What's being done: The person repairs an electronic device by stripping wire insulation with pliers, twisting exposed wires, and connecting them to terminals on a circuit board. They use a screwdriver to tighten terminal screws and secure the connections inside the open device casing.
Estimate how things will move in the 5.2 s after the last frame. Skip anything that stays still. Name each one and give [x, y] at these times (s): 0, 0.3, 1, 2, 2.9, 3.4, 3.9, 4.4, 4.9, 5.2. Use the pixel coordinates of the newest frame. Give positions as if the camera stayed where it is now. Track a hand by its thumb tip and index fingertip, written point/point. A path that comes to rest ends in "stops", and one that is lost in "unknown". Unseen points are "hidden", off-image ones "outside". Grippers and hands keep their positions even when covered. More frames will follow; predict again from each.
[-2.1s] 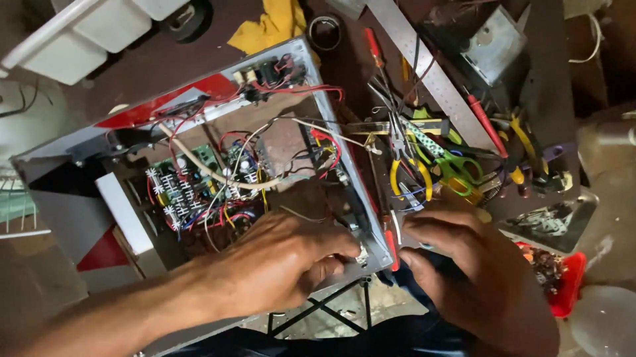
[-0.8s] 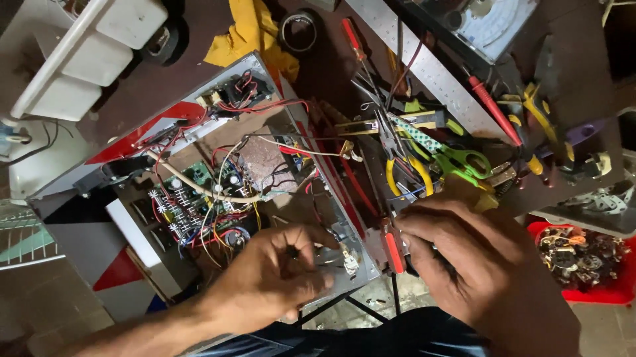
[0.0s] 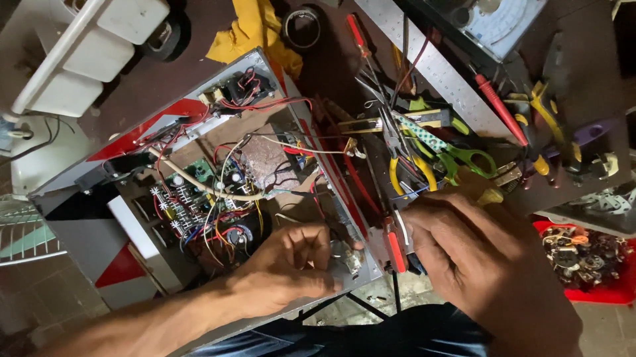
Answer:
thin white wire: [207, 218] [208, 218] [201, 227] [198, 239] [187, 248] [188, 252] [184, 259] [184, 262] [189, 258] [197, 251]
left hand: [341, 291]/[316, 274] [344, 290]/[316, 274] [325, 269]/[338, 263] [296, 289]/[335, 257] [305, 304]/[320, 279] [303, 289]/[301, 273] [316, 290]/[313, 247] [313, 286]/[290, 268] [323, 277]/[296, 260] [315, 268]/[300, 250]
right hand: [413, 221]/[410, 223] [413, 220]/[410, 221] [407, 226]/[398, 218] [361, 273]/[355, 250] [363, 272]/[357, 252] [349, 280]/[339, 258] [328, 289]/[325, 271] [331, 286]/[331, 274] [333, 254]/[349, 269] [358, 256]/[373, 231]

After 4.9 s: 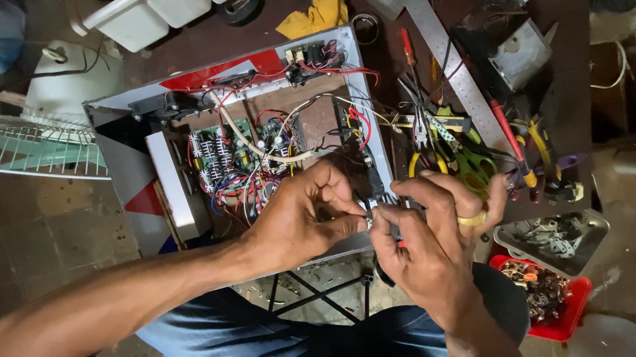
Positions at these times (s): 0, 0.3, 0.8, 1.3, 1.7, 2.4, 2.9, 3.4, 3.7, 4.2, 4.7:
left hand: [363, 228]/[347, 206] [349, 226]/[343, 205] [336, 227]/[347, 218] [334, 234]/[345, 223] [341, 230]/[349, 222] [340, 226]/[346, 219] [339, 225]/[347, 220] [348, 226]/[348, 220] [354, 224]/[349, 218] [354, 227]/[354, 218] [355, 232]/[357, 224]
right hand: [377, 208]/[388, 224] [403, 210]/[422, 188] [430, 195]/[453, 168] [424, 199]/[451, 168] [427, 201]/[453, 169] [426, 202]/[455, 170] [426, 203]/[455, 169] [422, 205]/[443, 174] [409, 215]/[401, 210] [377, 246]/[380, 224] [366, 266]/[381, 237]

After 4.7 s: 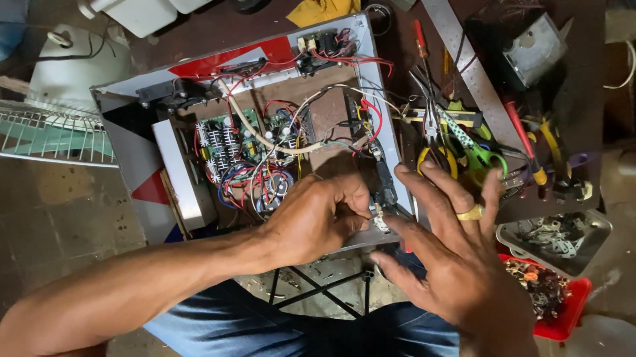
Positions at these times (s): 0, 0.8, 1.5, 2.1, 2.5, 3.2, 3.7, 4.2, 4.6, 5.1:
thin white wire: [252, 183] [253, 182] [253, 183] [253, 184] [253, 184] [351, 226] [261, 217] [247, 192] [239, 184] [264, 157]
left hand: [362, 225]/[365, 217] [364, 229]/[364, 221] [355, 227]/[363, 225] [353, 224]/[361, 224] [355, 225]/[362, 221] [327, 167]/[336, 163] [287, 139]/[283, 141] [265, 109]/[254, 111] [236, 122]/[224, 118] [291, 223]/[323, 217]
right hand: [374, 259]/[389, 231] [373, 256]/[387, 220] [377, 253]/[392, 230] [368, 252]/[383, 220] [375, 249]/[389, 216] [383, 252]/[384, 220] [380, 252]/[382, 220] [368, 265]/[383, 218] [455, 190]/[463, 176] [461, 174]/[467, 168]

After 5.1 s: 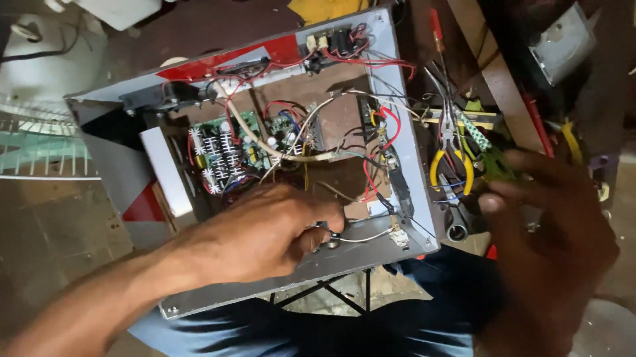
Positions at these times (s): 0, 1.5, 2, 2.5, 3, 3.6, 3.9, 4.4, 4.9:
thin white wire: [270, 171] [276, 183] stops
left hand: [302, 240]/[337, 234] [303, 161]/[320, 145] [261, 183]/[248, 182] [302, 223]/[322, 229] [364, 179]/[390, 162] [322, 190]/[371, 220] [355, 201]/[392, 218] [342, 209]/[402, 203] [363, 202]/[408, 209]
right hand: [489, 188]/[497, 183] [476, 184]/[484, 179] [470, 181]/[477, 176] [462, 179]/[468, 175] [479, 179]/[485, 175] [467, 182]/[475, 175] [467, 184]/[474, 174] [468, 182]/[477, 175] [475, 185]/[476, 178]

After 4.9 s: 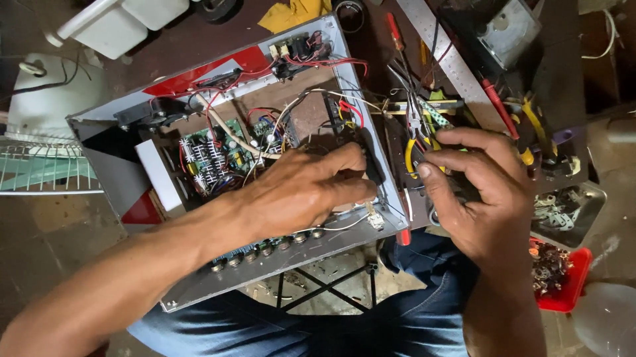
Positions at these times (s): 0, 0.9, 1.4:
left hand: [336, 191]/[376, 192] [352, 202]/[369, 191] [342, 196]/[372, 189]

